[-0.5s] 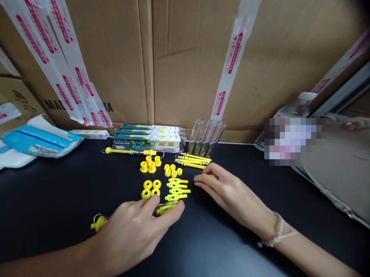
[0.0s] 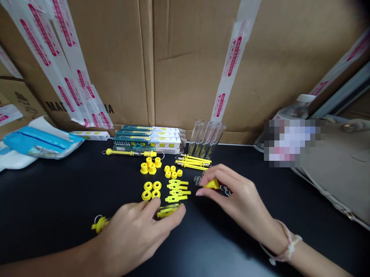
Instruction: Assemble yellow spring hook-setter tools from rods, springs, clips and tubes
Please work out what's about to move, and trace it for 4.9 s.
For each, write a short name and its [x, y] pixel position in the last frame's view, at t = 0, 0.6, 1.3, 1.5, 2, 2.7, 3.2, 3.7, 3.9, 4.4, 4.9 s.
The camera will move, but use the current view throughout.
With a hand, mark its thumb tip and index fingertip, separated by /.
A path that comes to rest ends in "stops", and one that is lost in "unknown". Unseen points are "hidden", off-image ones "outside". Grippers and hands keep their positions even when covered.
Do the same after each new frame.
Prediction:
yellow flanged cap: [212, 185] [193, 188] [160, 171] stops
clear plastic tube: [160, 212] [164, 224] [164, 223] [163, 223] [173, 206] [167, 208] [174, 199] [171, 198] [171, 197] [186, 184] [184, 195]
yellow rod with metal spring: [97, 226] [114, 223] [115, 220] [115, 221] [112, 218] [163, 210] [154, 200] [150, 200] [149, 200] [159, 187] [159, 192]
flat yellow slotted clip: [168, 210] [173, 225] [183, 226] [184, 226] [176, 204] [185, 205] [192, 200] [188, 197] [190, 195] [200, 183] [201, 196]
bent metal wire handle: [98, 219] [101, 228] [101, 227] [101, 227] [97, 227] hidden hidden hidden hidden hidden hidden
yellow ring collar: [102, 224] [108, 221] [109, 220] [109, 220] [105, 220] hidden hidden [133, 202] [135, 202] [148, 188] hidden
left hand: [163, 219]/[181, 209] [175, 231]/[188, 215] [175, 230]/[182, 214] [176, 230]/[182, 214] [170, 212]/[173, 198] [170, 210]/[165, 200] [160, 201]/[158, 194] [152, 204]/[151, 194] [152, 205]/[153, 194] [154, 193]/[157, 182] [147, 193]/[163, 185]
right hand: [199, 187]/[201, 185] [199, 190]/[183, 182] [157, 175]/[154, 168] [160, 174]/[155, 164] [176, 199]/[174, 196] [192, 209]/[189, 199] [199, 205]/[200, 199] [196, 203]/[194, 188] [196, 201]/[193, 189] [209, 183]/[206, 177] [199, 195]/[192, 198]

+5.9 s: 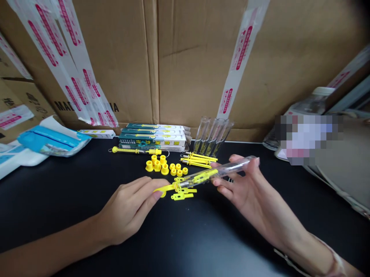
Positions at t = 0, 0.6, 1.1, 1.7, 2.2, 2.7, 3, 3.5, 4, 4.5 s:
clear plastic tube: [215, 173] [230, 165] [235, 159] [270, 139] [235, 142] [229, 138] stops
yellow rod with metal spring: [165, 189] [165, 197] [165, 192] [154, 192] [153, 190] [154, 191] [155, 184] [164, 198] [164, 202] [159, 212]
flat yellow slotted clip: [204, 177] [203, 180] [196, 181] [185, 179] [179, 183] [177, 184] [175, 175] [182, 180] [173, 182] [191, 207]
left hand: [156, 192]/[169, 186] [160, 202]/[177, 187] [154, 199]/[178, 183] [161, 194]/[170, 180] [160, 193]/[167, 180] [161, 193]/[171, 178] [156, 187]/[164, 174] [164, 201]/[172, 191] [169, 204]/[173, 211] [171, 213]/[181, 205]
right hand: [252, 156]/[229, 160] [237, 160]/[232, 148] [242, 156]/[236, 145] [260, 142]/[270, 122] [224, 154]/[227, 148] [220, 155]/[220, 147] [232, 155]/[230, 142] [202, 221]/[188, 223] [185, 214]/[173, 189] [192, 209]/[183, 211]

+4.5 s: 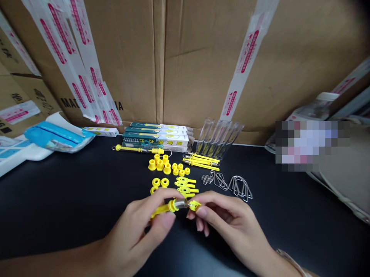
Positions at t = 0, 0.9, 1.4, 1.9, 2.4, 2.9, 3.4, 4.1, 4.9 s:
yellow rod with metal spring: [162, 209] [162, 197] [154, 194] [153, 188] [156, 185] [152, 187] [153, 191] [156, 207] [148, 236]
flat yellow slotted clip: [194, 205] [179, 190] [136, 168] [121, 169] [143, 167] [124, 185] [123, 188] [116, 209] [102, 251]
bent metal wire handle: hidden [149, 232] [169, 225] [182, 206] [184, 204] [183, 211] [182, 218] [190, 205] [183, 215]
yellow ring collar: hidden hidden [156, 195] [166, 195] [165, 194] [162, 193] [163, 196] [165, 205] [162, 228]
left hand: [175, 211]/[184, 204] [174, 194]/[175, 195] [164, 176]/[151, 175] [177, 201]/[143, 182] [176, 198]/[162, 177] [178, 201]/[157, 190] [180, 202]/[173, 194] [184, 218]/[181, 205] [187, 247]/[166, 232]
right hand: [195, 208]/[186, 209] [194, 197]/[179, 195] [168, 235]/[164, 213] [181, 209]/[181, 226] [191, 197]/[185, 213] [184, 211]/[178, 192] [176, 226]/[179, 209] [183, 219]/[181, 194] [178, 231]/[174, 200]

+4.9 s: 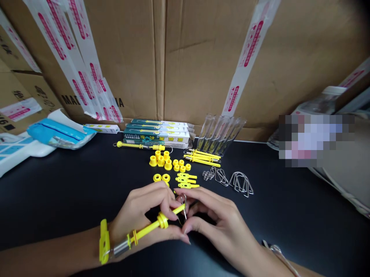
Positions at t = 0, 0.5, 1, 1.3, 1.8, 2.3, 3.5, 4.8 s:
yellow rod with metal spring: [149, 229] [148, 240] [148, 250] [151, 262] [147, 203] [156, 193] [154, 201] [154, 192]
flat yellow slotted clip: [104, 242] [101, 257] [102, 263] [102, 269] [116, 194] [116, 198] [113, 207] [136, 162]
bent metal wire handle: [183, 209] [181, 210] [184, 224] [185, 217] [186, 219] [185, 202] [202, 168] [238, 182]
yellow ring collar: [162, 221] [163, 231] [165, 241] [168, 255] [155, 206] [150, 191] [155, 201] [152, 188]
left hand: [187, 239]/[166, 225] [183, 228]/[163, 232] [187, 240]/[165, 247] [186, 242]/[169, 263] [185, 226]/[163, 210] [177, 197]/[178, 192] [179, 203]/[170, 203] [172, 184]/[158, 201]
right hand: [178, 224]/[174, 194] [177, 224]/[171, 201] [181, 209]/[176, 211] [181, 209]/[177, 209] [179, 218]/[183, 222] [185, 201]/[184, 210] [211, 171]/[209, 175] [210, 194]/[208, 196]

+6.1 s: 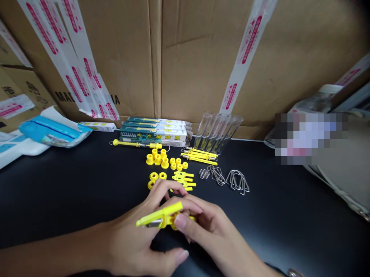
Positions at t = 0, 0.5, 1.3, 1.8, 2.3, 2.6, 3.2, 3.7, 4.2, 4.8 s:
yellow rod with metal spring: [162, 221] [133, 183] [130, 182] [125, 178] [126, 176] [127, 174] [130, 156] [152, 180] [164, 199] [162, 201]
flat yellow slotted clip: [159, 215] [131, 151] [128, 146] [128, 148] [128, 146] [130, 148] [133, 152] [154, 172] [188, 199] [190, 204]
yellow ring collar: [175, 221] [179, 212] [159, 204] [150, 196] [143, 189] [144, 180] [145, 176] stops
left hand: [182, 243]/[201, 215] [140, 154]/[141, 179] [134, 155]/[140, 173] [131, 154]/[134, 166] [130, 154]/[135, 167] [131, 153]/[135, 166] [136, 156]/[137, 168] [151, 176]/[152, 198] [170, 205]/[178, 201] [173, 204]/[175, 202]
right hand: [170, 218]/[162, 220] [173, 217]/[176, 208] [160, 226]/[157, 218] [158, 219]/[151, 203] [149, 215]/[146, 194] [146, 206]/[147, 183] [165, 197]/[163, 190] [175, 211]/[168, 189] [190, 205]/[185, 205] [189, 210]/[186, 210]

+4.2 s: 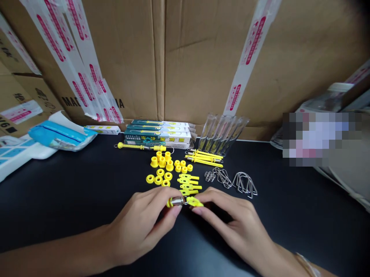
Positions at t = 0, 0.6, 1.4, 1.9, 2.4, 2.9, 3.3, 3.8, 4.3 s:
yellow rod with metal spring: [171, 202] [168, 205] [171, 213] [173, 216] [173, 213] [180, 219] [177, 219] [173, 212] [174, 206]
flat yellow slotted clip: [194, 202] [196, 208] [194, 210] [192, 215] [199, 214] [198, 216] [216, 192] [228, 165] [223, 165]
left hand: [176, 209]/[184, 205] [179, 207]/[181, 206] [184, 218]/[183, 217] [183, 215]/[181, 219] [189, 224]/[187, 214] [188, 221]/[185, 221] [184, 215]/[180, 224] [185, 216]/[183, 215] [176, 205]/[187, 207]
right hand: [197, 209]/[192, 209] [196, 214]/[193, 214] [192, 214]/[185, 211] [199, 214]/[193, 226] [197, 219]/[193, 223] [199, 216]/[201, 233] [213, 196]/[210, 205] [226, 165]/[220, 162] [223, 167]/[216, 163]

